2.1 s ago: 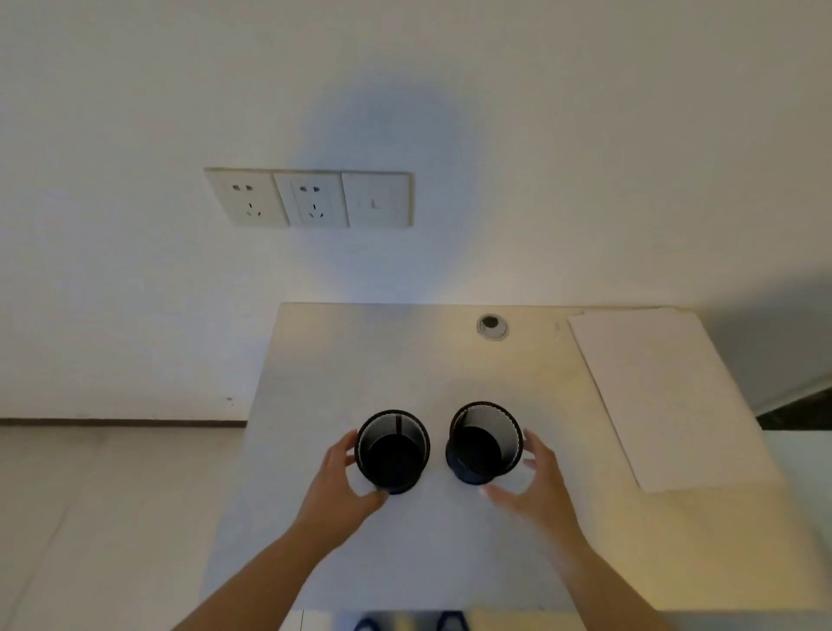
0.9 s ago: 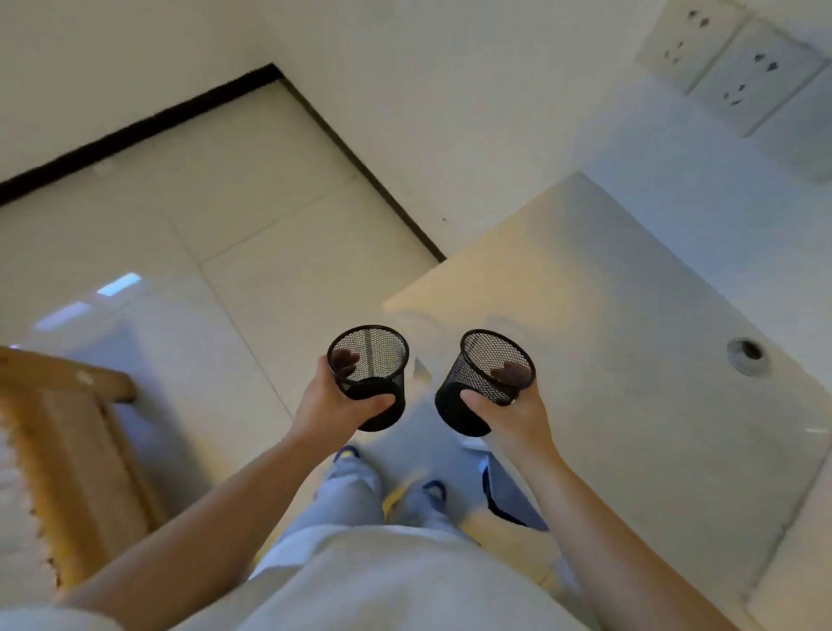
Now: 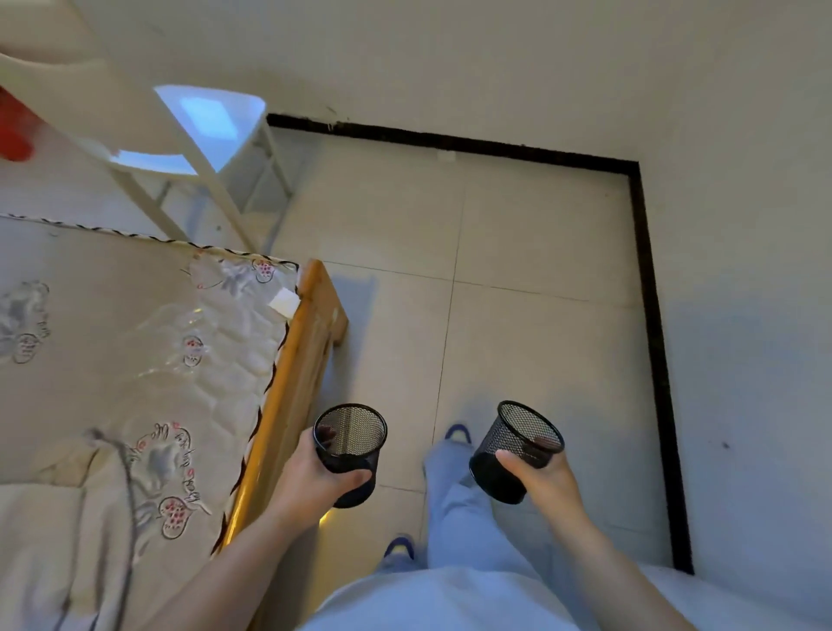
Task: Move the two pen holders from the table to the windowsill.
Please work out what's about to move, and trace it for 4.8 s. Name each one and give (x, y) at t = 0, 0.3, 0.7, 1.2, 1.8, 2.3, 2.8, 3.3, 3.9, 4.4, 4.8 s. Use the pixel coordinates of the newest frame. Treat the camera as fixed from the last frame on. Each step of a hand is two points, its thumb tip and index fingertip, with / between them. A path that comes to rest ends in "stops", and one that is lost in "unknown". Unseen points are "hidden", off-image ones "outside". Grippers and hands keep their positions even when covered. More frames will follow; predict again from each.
black mesh pen holder: (348, 451) (359, 326) (347, 184) (298, 85) outside outside outside outside outside stops
black mesh pen holder: (516, 450) (493, 312) (447, 188) (392, 93) outside outside outside outside outside outside outside
left hand: (372, 475)/(334, 428) (382, 339)/(343, 314) (365, 201)/(335, 178) (312, 92)/(284, 84) outside outside outside outside outside outside outside
right hand: (500, 462)/(517, 439) (476, 315)/(495, 302) (431, 186)/(450, 178) (377, 87)/(395, 85) outside outside outside outside outside outside outside

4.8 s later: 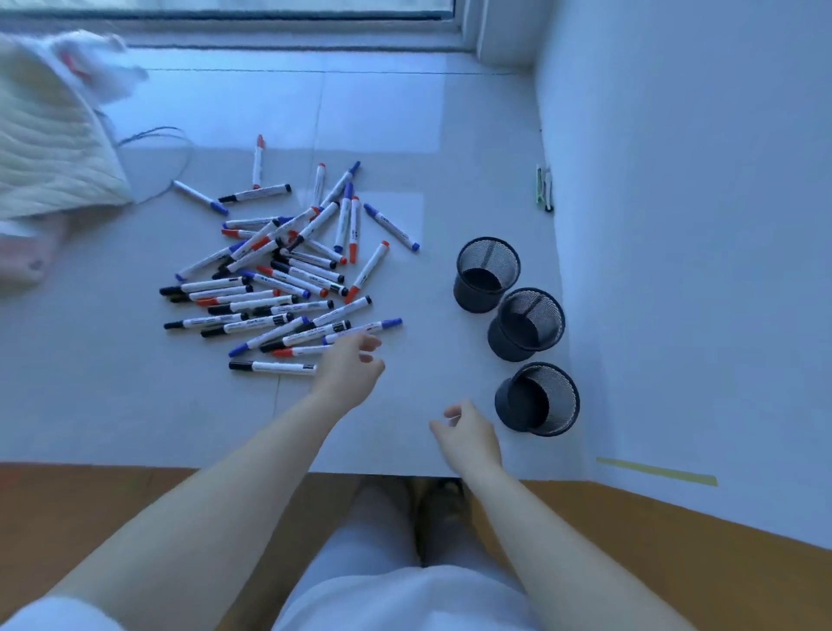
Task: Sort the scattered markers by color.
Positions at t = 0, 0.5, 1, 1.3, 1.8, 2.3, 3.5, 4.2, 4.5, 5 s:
bunch of black markers: (205, 321) (205, 321) (205, 321) (207, 323) (155, 283) (216, 284) (61, 355) (72, 365) (61, 366) (44, 362)
bunch of black markers: (244, 325) (244, 325) (244, 325) (233, 331) (266, 310) (264, 312) (111, 339) (96, 347) (92, 350) (82, 355)
left hand: (376, 357)/(379, 343) (168, 381)/(179, 371) (159, 330)/(163, 321) (189, 326)/(191, 315) (141, 302)/(143, 301) (207, 292)/(196, 283) (61, 369)/(55, 380) (51, 362)/(44, 362) (55, 361)/(52, 353) (75, 347)/(86, 336)
right hand: (435, 418)/(445, 414) (287, 377)/(295, 372) (234, 324)/(237, 313) (250, 334)/(237, 324) (284, 318)/(271, 314) (279, 318)/(267, 305) (111, 355)/(114, 356) (100, 351)/(139, 324) (100, 352)/(138, 328) (167, 364)/(184, 355)

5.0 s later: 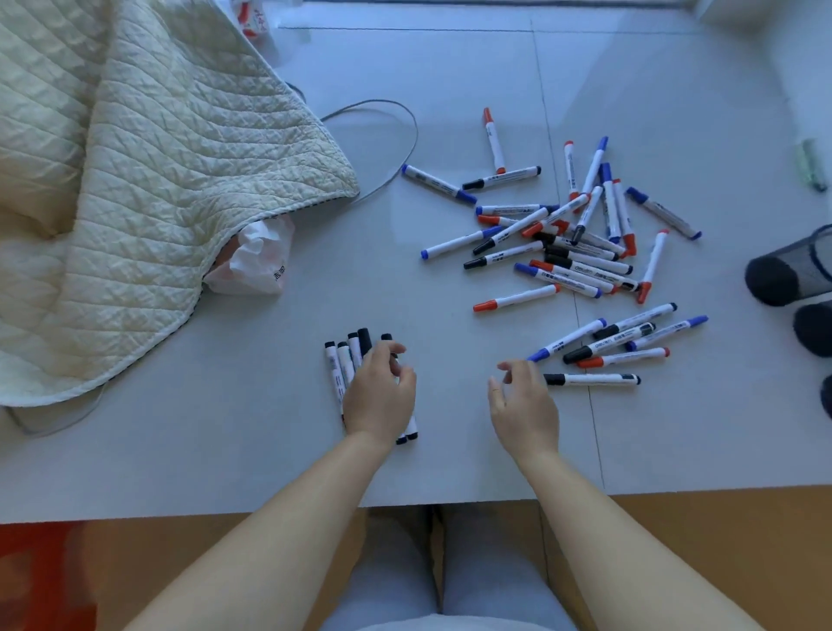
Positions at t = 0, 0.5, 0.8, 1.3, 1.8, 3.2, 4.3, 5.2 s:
bunch of black markers: (608, 342) (608, 342) (614, 344) (613, 324) (499, 248) (444, 147) (375, 256) (304, 371)
bunch of black markers: (591, 379) (594, 383) (671, 343) (628, 311) (630, 246) (505, 227) (478, 289) (407, 366)
left hand: (399, 364)/(400, 350) (562, 344)/(564, 344) (579, 358)/(569, 346) (576, 333)/(573, 333) (491, 221)/(497, 233) (449, 115)/(440, 130) (383, 246)/(374, 250) (323, 362)/(304, 342)
right hand: (494, 380)/(499, 368) (610, 409)/(610, 392) (683, 361)/(679, 355) (659, 314)/(636, 303) (628, 259)/(628, 254) (525, 218)/(519, 219) (468, 304)/(480, 303) (390, 378)/(426, 346)

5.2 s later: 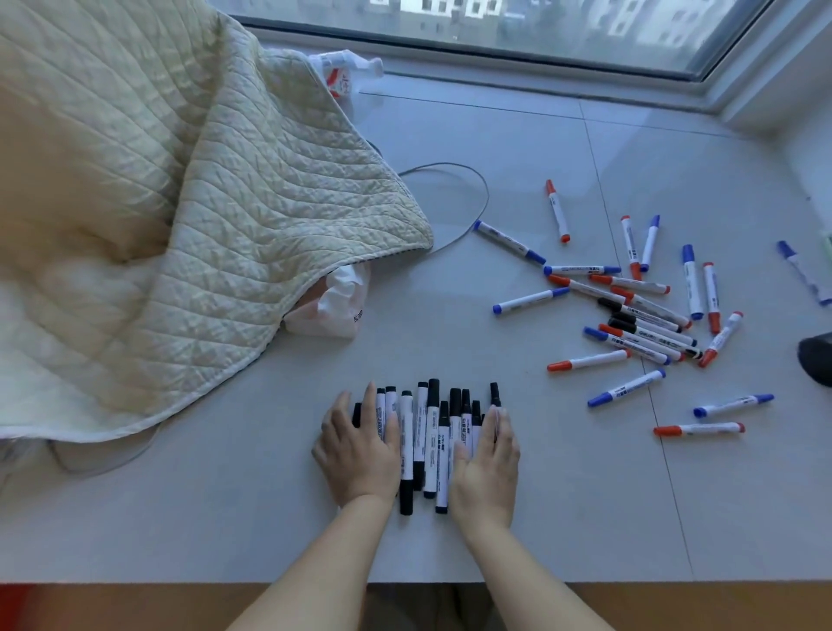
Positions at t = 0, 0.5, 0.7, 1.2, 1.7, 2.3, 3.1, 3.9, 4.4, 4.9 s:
bunch of black markers: (370, 423) (363, 432) (362, 424) (347, 438) (347, 438) (347, 438) (347, 438) (347, 438) hidden hidden
bunch of black markers: (474, 423) (457, 421) (451, 418) (477, 461) (477, 461) (477, 461) (477, 461) (477, 461) hidden hidden
black-capped marker: (640, 315) (640, 315) (640, 315) (640, 315) (640, 315) (638, 311) (535, 300) (325, 439) (341, 414) (336, 413)
pair of black markers: (653, 334) (653, 334) (653, 334) (653, 334) (653, 334) (643, 329) (622, 349) (497, 416) (486, 413) (486, 412)
left hand: (390, 415)/(369, 391) (376, 409)/(346, 377) (376, 404)/(342, 374) (520, 350)/(524, 336) (619, 305)/(614, 299) (637, 300)/(627, 296) (544, 312)/(529, 304) (328, 422)/(317, 433) (355, 438)/(324, 415) (369, 441)/(318, 409)
right hand: (461, 436)/(500, 404) (433, 433)/(483, 408) (429, 424)/(470, 390) (628, 388)/(635, 373) (679, 342)/(667, 334) (647, 339)/(643, 323) (609, 352)/(619, 376) (498, 435)/(512, 442) (478, 434)/(511, 404) (473, 433)/(507, 401)

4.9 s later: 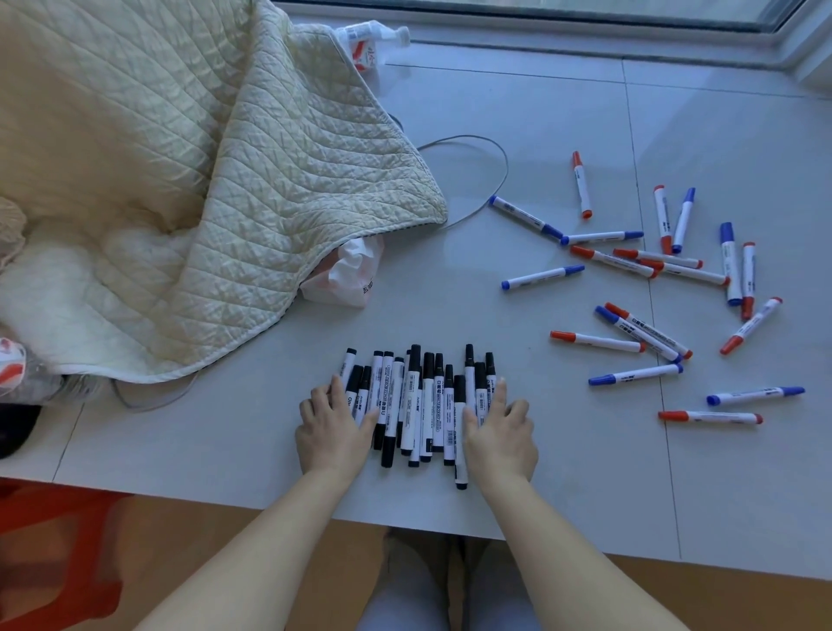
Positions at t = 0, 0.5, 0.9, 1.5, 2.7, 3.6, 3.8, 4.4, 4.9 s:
black-capped marker: (345, 375) (334, 394) stops
bunch of red markers: (597, 341) (597, 341) (586, 341) (570, 305) (600, 268) (575, 205) (559, 190) (566, 183) (588, 176)
bunch of red markers: (710, 416) (710, 416) (702, 417) (753, 357) (750, 260) (670, 257) (665, 254) (675, 247) (662, 254)
left hand: (373, 402)/(329, 370) (487, 373)/(480, 337) (585, 345)/(575, 334) (589, 308)/(593, 294) (613, 269)/(604, 263) (595, 213)/(579, 215) (579, 196)/(559, 198) (591, 188)/(562, 189) (600, 187)/(590, 191)
right hand: (470, 402)/(507, 375) (582, 411)/(584, 390) (705, 450)/(702, 424) (751, 371)/(748, 369) (742, 274)/(747, 283) (688, 271)/(684, 264) (688, 266)/(680, 257) (685, 268)/(692, 258) (666, 271)/(672, 264)

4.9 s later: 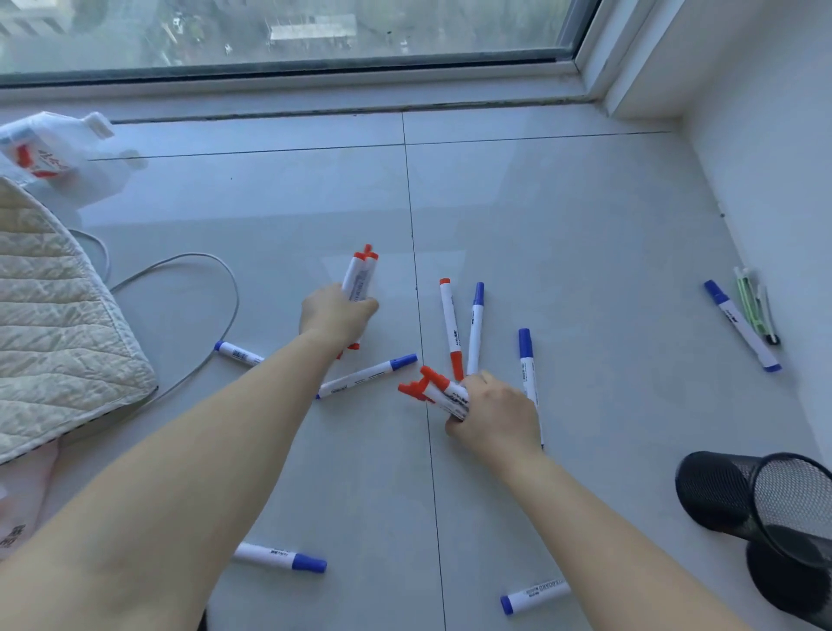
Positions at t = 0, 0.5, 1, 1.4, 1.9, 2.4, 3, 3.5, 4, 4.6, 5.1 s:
bunch of red markers: (359, 280) (450, 291) (434, 336) (270, 579) outside outside outside outside outside outside outside
bunch of red markers: (439, 392) (523, 399) (509, 452) (407, 612) outside outside outside outside outside outside outside
left hand: (364, 302)/(352, 309) (452, 315)/(433, 316) (436, 353)/(421, 364) (290, 589)/(292, 583) outside outside/(247, 630) outside/(250, 625) outside/(255, 623) outside/(243, 622) outside outside/(279, 603)
right hand: (452, 409)/(462, 395) (505, 402)/(511, 408) (492, 466)/(497, 463) outside outside outside/(369, 610) outside/(376, 620) outside/(400, 626) outside/(398, 619) outside outside

